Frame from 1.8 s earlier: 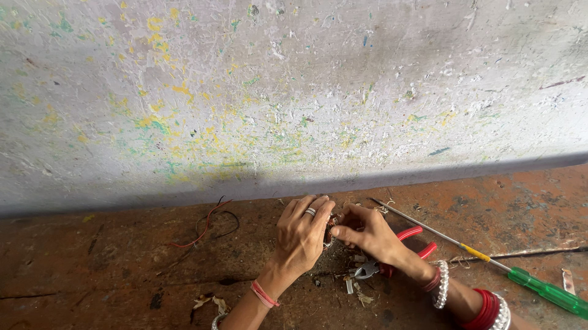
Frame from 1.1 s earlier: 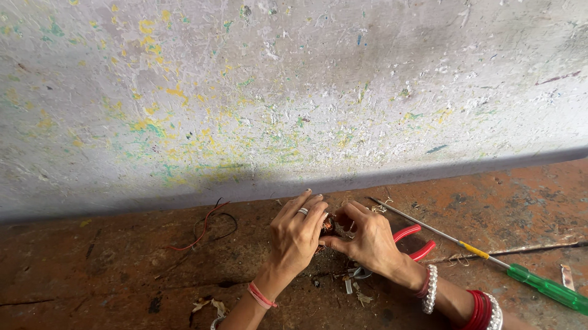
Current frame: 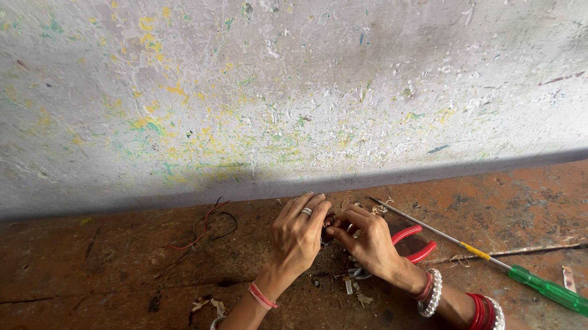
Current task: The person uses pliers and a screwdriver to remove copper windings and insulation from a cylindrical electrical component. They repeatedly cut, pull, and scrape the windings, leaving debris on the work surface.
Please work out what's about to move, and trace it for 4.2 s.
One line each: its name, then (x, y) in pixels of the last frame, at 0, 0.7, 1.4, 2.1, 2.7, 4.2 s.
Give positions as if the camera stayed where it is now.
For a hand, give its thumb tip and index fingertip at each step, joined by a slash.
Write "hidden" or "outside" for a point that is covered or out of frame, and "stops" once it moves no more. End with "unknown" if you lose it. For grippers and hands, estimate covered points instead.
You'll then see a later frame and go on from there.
copper-wound motor stator with shaft: (327, 226) (326, 228) (326, 225) (327, 229) (309, 232) (329, 223)
small yellow-green tester screwdriver: hidden hidden hidden (312, 279) (366, 203) (359, 219)
left hand: (323, 212)/(326, 200) (329, 227)/(325, 208) (329, 225)/(325, 212) (326, 216)/(327, 206) (317, 209)/(309, 210) (343, 235)/(331, 206)
right hand: (331, 233)/(337, 228) (346, 218)/(344, 217) (401, 274)/(374, 240) (333, 308)/(326, 268) (368, 213)/(368, 217) (369, 233)/(363, 211)

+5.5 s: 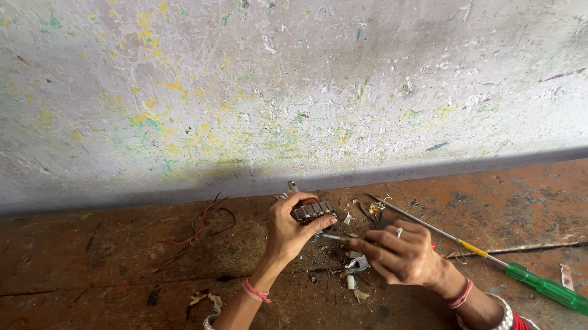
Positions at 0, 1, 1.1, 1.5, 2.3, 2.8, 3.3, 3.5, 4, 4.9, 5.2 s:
small yellow-green tester screwdriver: (350, 241) (354, 222) (354, 222) (348, 225) (349, 225) (351, 224) (345, 227) (342, 223) (343, 229) (337, 217) (345, 225)
left hand: (332, 220)/(316, 201) (327, 217)/(311, 202) (327, 216)/(311, 202) (326, 215)/(310, 203) (325, 215)/(309, 202) (326, 216)/(310, 204) (326, 216)/(310, 203) (324, 215)/(308, 203) (321, 212)/(306, 201) (326, 214)/(306, 202) (328, 216)/(308, 202)
right hand: (371, 247)/(358, 237) (362, 233)/(355, 222) (362, 234)/(355, 222) (360, 244)/(352, 227) (356, 228)/(351, 223) (360, 232)/(352, 223) (350, 237)/(349, 226) (350, 240)/(347, 224) (352, 226)/(339, 222) (351, 234)/(343, 218) (350, 223)/(340, 229)

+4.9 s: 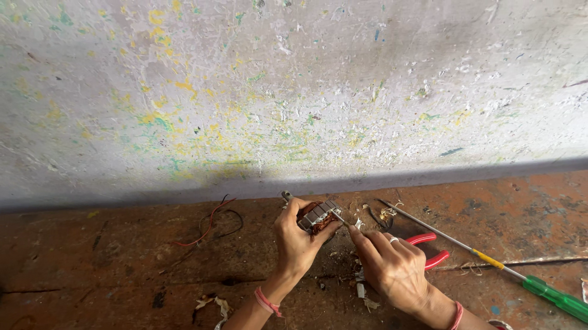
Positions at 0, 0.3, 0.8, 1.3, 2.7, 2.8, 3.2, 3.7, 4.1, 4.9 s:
small yellow-green tester screwdriver: (349, 226) (357, 233) (361, 228) (375, 224) (373, 224) (367, 230) (359, 231) (359, 232) (361, 233) (355, 232)
left hand: (338, 221)/(316, 209) (339, 224)/(319, 209) (338, 227)/(327, 204) (338, 228)/(313, 195) (340, 237)/(317, 190) (337, 235)/(317, 194) (352, 240)/(321, 194) (342, 236)/(321, 195) stops
right hand: (364, 244)/(356, 227) (362, 232)/(352, 237) (369, 236)/(363, 221) (374, 234)/(374, 217) (379, 233)/(376, 215) (375, 239)/(370, 223) (370, 244)/(361, 226) (373, 245)/(363, 230) (370, 244)/(363, 227) (371, 246)/(359, 229)

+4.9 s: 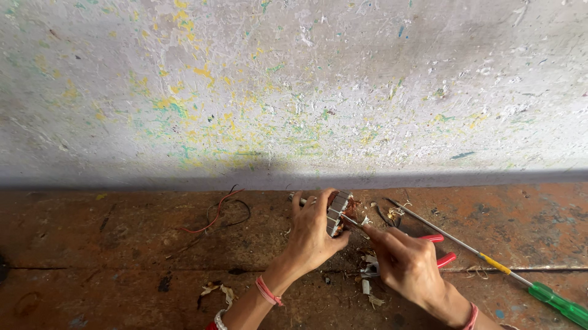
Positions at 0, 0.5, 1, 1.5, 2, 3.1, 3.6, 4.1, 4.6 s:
copper-wound motor stator with shaft: (339, 214) (338, 213) (338, 215) (338, 215) (338, 217) (331, 209) (335, 219) (336, 218) (319, 209)
small yellow-green tester screwdriver: (364, 228) (367, 228) (367, 234) (363, 228) (364, 235) (394, 197) (383, 207) (373, 214) (357, 227)
left hand: (350, 236)/(334, 192) (353, 236)/(338, 195) (351, 237)/(336, 194) (352, 237)/(337, 194) (352, 238)/(336, 195) (343, 226)/(317, 200) (348, 237)/(322, 187) (344, 229)/(323, 210) (330, 213)/(309, 213)
right hand: (379, 243)/(368, 226) (379, 240)/(371, 228) (372, 242)/(365, 230) (380, 241)/(366, 227) (373, 244)/(363, 229) (392, 207)/(390, 193) (391, 215)/(385, 201) (382, 224)/(376, 210) (368, 239)/(359, 222)

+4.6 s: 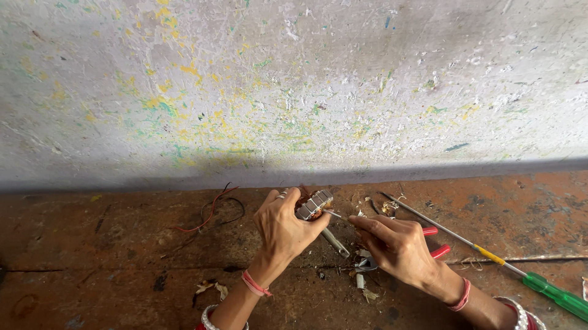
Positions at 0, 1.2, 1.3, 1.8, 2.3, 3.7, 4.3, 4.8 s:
copper-wound motor stator with shaft: (314, 205) (316, 202) (314, 202) (318, 205) (318, 205) (332, 216) stops
red-handled cutting pliers: (424, 244) (424, 244) (424, 244) (424, 244) (424, 244) (424, 244) (410, 228) (378, 223)
small yellow-green tester screwdriver: (353, 222) (346, 216) (341, 215) (353, 218) (350, 220) (366, 289) stops
left hand: (325, 209)/(304, 210) (323, 210)/(305, 195) (321, 208)/(305, 196) (323, 213)/(307, 205) (324, 213)/(308, 204) (333, 228)/(320, 206) (346, 226)/(324, 206) (346, 222)/(321, 203)
right hand: (364, 234)/(354, 217) (358, 232)/(348, 212) (361, 231)/(346, 209) (360, 226)/(350, 217) (360, 228)/(352, 218) (408, 273)/(388, 227) (419, 240)/(419, 219) (398, 237)/(395, 200)

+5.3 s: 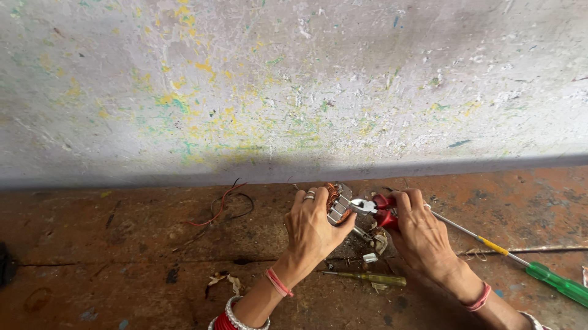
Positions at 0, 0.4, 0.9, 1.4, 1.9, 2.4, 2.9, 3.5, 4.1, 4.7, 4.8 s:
copper-wound motor stator with shaft: (337, 204) (330, 201) (326, 195) (326, 197) (327, 198) (329, 194) (329, 196) (327, 199) stops
red-handled cutting pliers: (380, 210) (372, 202) (368, 191) (367, 187) (367, 192) (401, 187) (386, 199) (386, 209) (380, 220) stops
left hand: (353, 213)/(329, 200) (346, 206)/(325, 203) (341, 201)/(322, 196) (342, 203)/(321, 199) (341, 205)/(321, 202) (330, 207)/(319, 179) (314, 194)/(319, 186) (338, 226)/(329, 177) (338, 219)/(334, 181) stops
right hand: (392, 227)/(394, 194) (382, 217)/(385, 188) (377, 215)/(381, 178) (378, 205)/(375, 175) (382, 209)/(375, 180) (395, 196)/(393, 178) (390, 207)/(378, 182) (387, 216)/(372, 190) (380, 231)/(386, 236) (371, 229)/(377, 235) (372, 229)/(379, 235)

